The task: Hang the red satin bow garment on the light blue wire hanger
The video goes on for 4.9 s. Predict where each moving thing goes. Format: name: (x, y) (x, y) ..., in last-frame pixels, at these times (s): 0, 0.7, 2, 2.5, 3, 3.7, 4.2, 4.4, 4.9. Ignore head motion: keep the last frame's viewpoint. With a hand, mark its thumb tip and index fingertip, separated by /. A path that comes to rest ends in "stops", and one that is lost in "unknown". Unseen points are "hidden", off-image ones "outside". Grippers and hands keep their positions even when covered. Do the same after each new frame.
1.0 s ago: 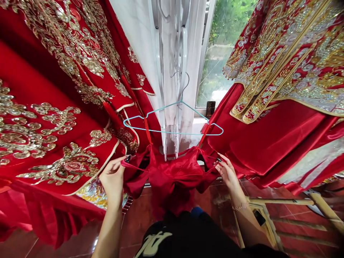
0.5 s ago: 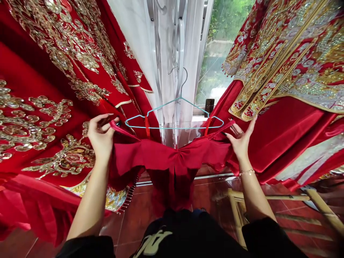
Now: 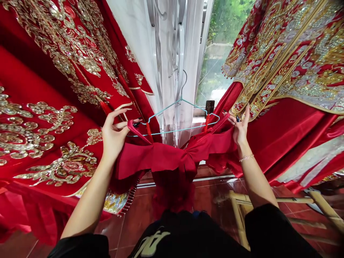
left hand: (137, 123)/(127, 111) (143, 118)/(140, 108) (125, 152)/(119, 152) (148, 100)/(148, 97) (162, 119)/(168, 108) (156, 120)/(158, 104) (153, 124)/(144, 106) (163, 129)/(155, 107) (140, 124)/(144, 109)

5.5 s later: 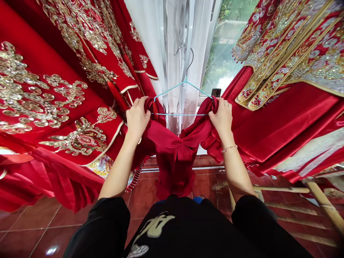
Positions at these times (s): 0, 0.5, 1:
left hand: (148, 110)/(150, 97) (150, 111)/(149, 96) (155, 103)/(154, 90)
right hand: (212, 112)/(213, 100) (216, 110)/(213, 102) (217, 107)/(213, 101)

